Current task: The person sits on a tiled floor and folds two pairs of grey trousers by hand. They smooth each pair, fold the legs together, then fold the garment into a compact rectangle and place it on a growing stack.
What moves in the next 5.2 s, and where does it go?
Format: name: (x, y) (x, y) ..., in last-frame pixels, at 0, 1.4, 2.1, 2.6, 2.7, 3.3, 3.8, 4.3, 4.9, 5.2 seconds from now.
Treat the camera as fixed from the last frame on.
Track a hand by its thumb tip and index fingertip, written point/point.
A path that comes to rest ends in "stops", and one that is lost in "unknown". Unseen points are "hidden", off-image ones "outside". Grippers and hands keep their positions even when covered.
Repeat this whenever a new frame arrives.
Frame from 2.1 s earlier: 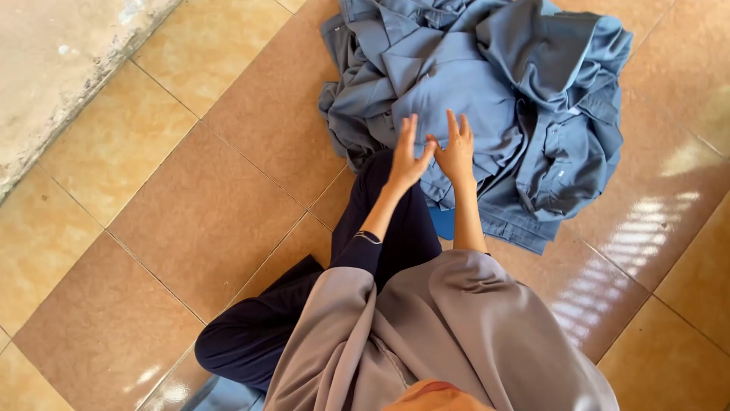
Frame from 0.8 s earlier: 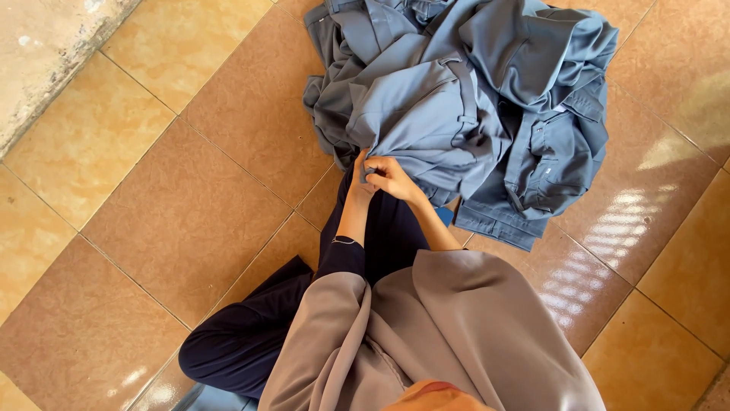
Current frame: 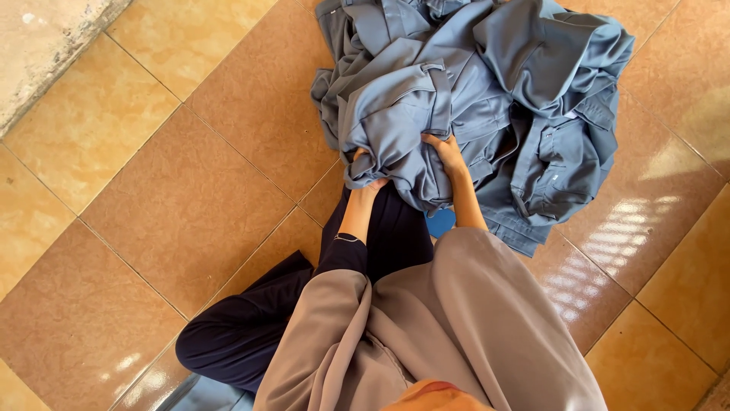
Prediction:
grey-blue trousers: (401, 123) (212, 160) (215, 212) (206, 223) (203, 224) (211, 220) (224, 214) (220, 217) (215, 219) (214, 219)
left hand: (384, 138)/(375, 128) (230, 202)/(206, 195) (219, 268)/(189, 268) (197, 263)/(167, 268) (203, 260)/(175, 260) (244, 253)/(203, 250) (191, 275)/(186, 275) (192, 262)/(187, 262) (183, 279)/(163, 275) (184, 274)/(176, 268)
right hand: (416, 135)/(426, 124) (241, 173)/(225, 144) (248, 221)/(247, 196) (250, 235)/(226, 230) (245, 251)/(225, 256) (249, 211)/(241, 208) (262, 188)/(265, 176) (267, 214)/(268, 204) (268, 190)/(255, 182) (263, 201)/(257, 197)

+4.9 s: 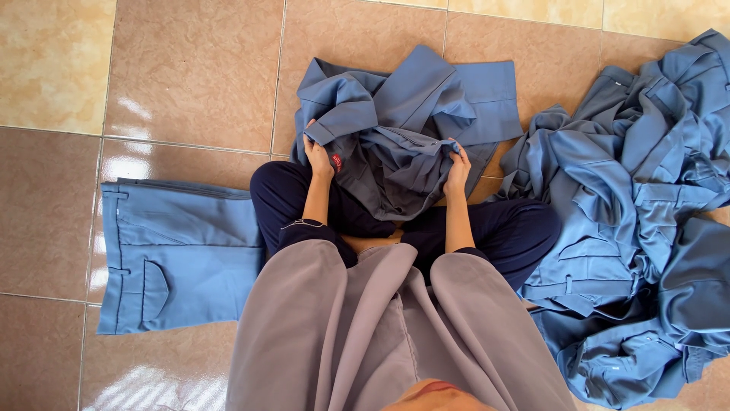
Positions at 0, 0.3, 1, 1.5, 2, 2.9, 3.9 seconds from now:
grey-blue trousers: (396, 128) (394, 127) (391, 128) (380, 130) (386, 131) (384, 113) (412, 105)
left hand: (320, 136)/(314, 118) (323, 133)/(321, 122) (326, 94)/(338, 70) (365, 124)/(374, 86) (362, 106)/(385, 99) (329, 89)/(350, 91) (332, 149)/(326, 122)
right hand: (449, 153)/(448, 138) (436, 156)/(439, 149) (426, 120)/(422, 113) (374, 104)/(376, 89) (385, 115)/(377, 90) (427, 86)/(423, 63) (428, 160)/(427, 147)

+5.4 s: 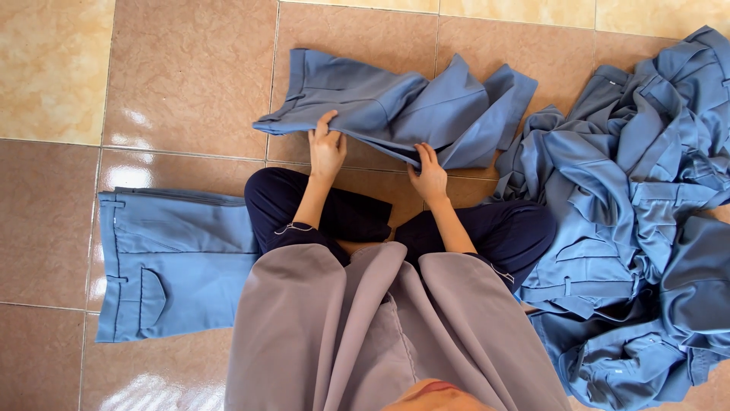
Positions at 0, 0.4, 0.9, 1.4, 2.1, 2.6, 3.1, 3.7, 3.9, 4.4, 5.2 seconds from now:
grey-blue trousers: (394, 112) (370, 120) (368, 119) (397, 112) (342, 112) (377, 89) (368, 69) (372, 106) (372, 104) (310, 102) (308, 109)
left hand: (341, 133)/(342, 130) (282, 109)/(283, 110) (278, 121)/(273, 124) (325, 118)/(305, 106) (245, 62)/(248, 49) (254, 67)/(255, 44) (253, 111)/(248, 104) (372, 168)/(361, 126) (369, 158)/(359, 126) (281, 149)/(257, 132) (343, 159)/(332, 126)
right hand: (408, 165)/(416, 144) (434, 164)/(452, 137) (433, 161)/(431, 148) (540, 91)/(538, 76) (479, 160)/(476, 151) (576, 80)/(591, 57) (509, 130)/(501, 116) (461, 163)/(476, 128) (470, 165)/(492, 129) (449, 157)/(447, 144) (436, 155)/(441, 154)

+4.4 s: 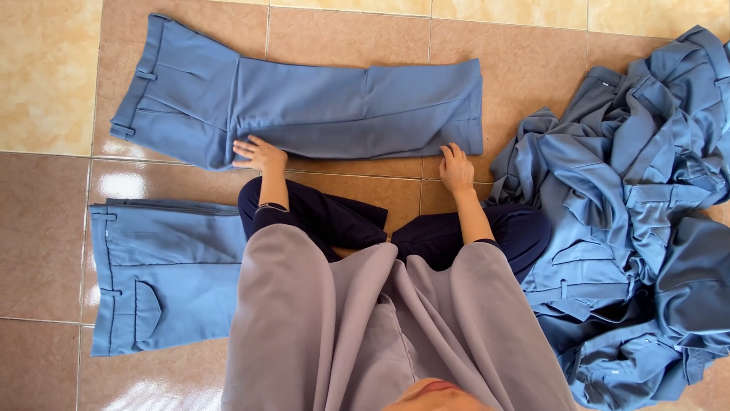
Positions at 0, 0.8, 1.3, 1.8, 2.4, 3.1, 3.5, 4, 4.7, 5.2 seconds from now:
grey-blue trousers: (302, 107) (300, 114) (299, 113) (298, 115) (298, 114) (317, 114) (310, 114) (323, 114) (299, 113) (288, 113)
left hand: (274, 155)/(249, 138) (336, 164)/(325, 131) (337, 161)/(323, 133) (338, 161)/(327, 133) (336, 160)/(327, 142) (332, 158)/(316, 133) (334, 159)/(316, 134) (342, 153)/(331, 140) (349, 149)/(342, 143) (300, 135)/(293, 120)
right hand: (443, 160)/(441, 147) (430, 158)/(435, 157) (435, 121)/(434, 125) (467, 150)/(487, 139) (459, 162)/(481, 159) (494, 142)/(503, 141) (440, 165)/(439, 158) (461, 153)/(464, 147) (352, 163)/(351, 160) (401, 157)/(407, 144)

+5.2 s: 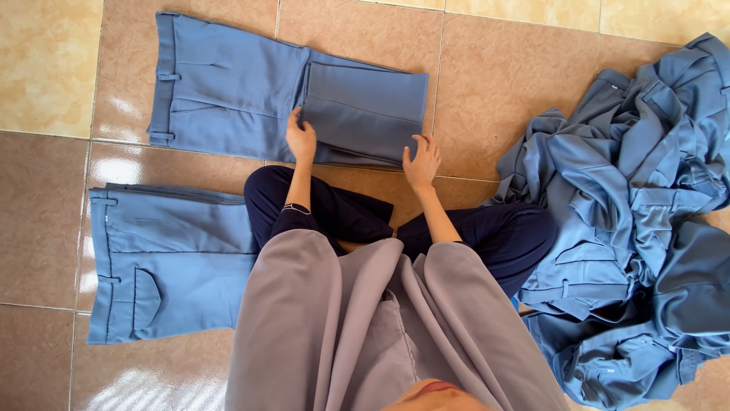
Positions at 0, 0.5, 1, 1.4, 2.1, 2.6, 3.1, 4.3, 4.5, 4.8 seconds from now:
grey-blue trousers: (294, 100) (296, 100) (332, 104) (331, 104) (341, 105) (417, 116) (394, 116) (391, 116) (384, 115) (380, 115)
left hand: (305, 123)/(298, 108) (312, 136)/(300, 123) (331, 134)/(326, 121) (326, 134)/(299, 121) (330, 134)/(309, 125) (330, 131)/(317, 118) (321, 131)/(294, 127) (346, 124)/(347, 128) (349, 122)/(352, 130) (346, 135)/(346, 126)
right hand: (406, 149)/(413, 137) (415, 151)/(419, 147) (463, 151)/(462, 150) (432, 147)/(430, 157) (446, 147)/(448, 153) (540, 129)/(551, 126) (447, 163)/(436, 144) (406, 154)/(401, 134) (374, 155)/(366, 137) (347, 167)/(346, 142)

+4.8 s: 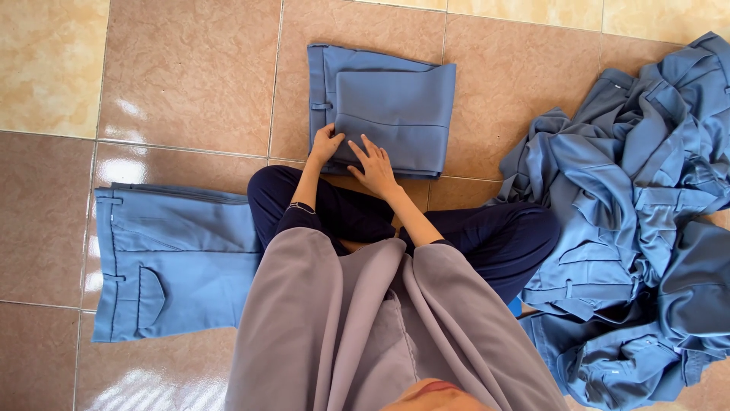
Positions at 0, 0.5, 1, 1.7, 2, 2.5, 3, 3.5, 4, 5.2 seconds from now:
left hand: (347, 134)/(347, 125) (340, 127)/(337, 124) (358, 143)/(335, 110) (359, 163)/(348, 159) (347, 139)/(339, 137) (356, 145)/(346, 140) (367, 141)/(350, 139) (350, 149)/(333, 139) (352, 150)/(332, 139) (348, 133)/(333, 138)
right hand: (348, 166)/(347, 141) (414, 153)/(420, 143) (387, 188)/(391, 174) (436, 161)/(449, 151) (425, 172)/(439, 159) (420, 159)/(429, 150) (408, 164)/(415, 156) (408, 170)/(418, 150) (409, 159)/(417, 154) (423, 152)/(424, 157)

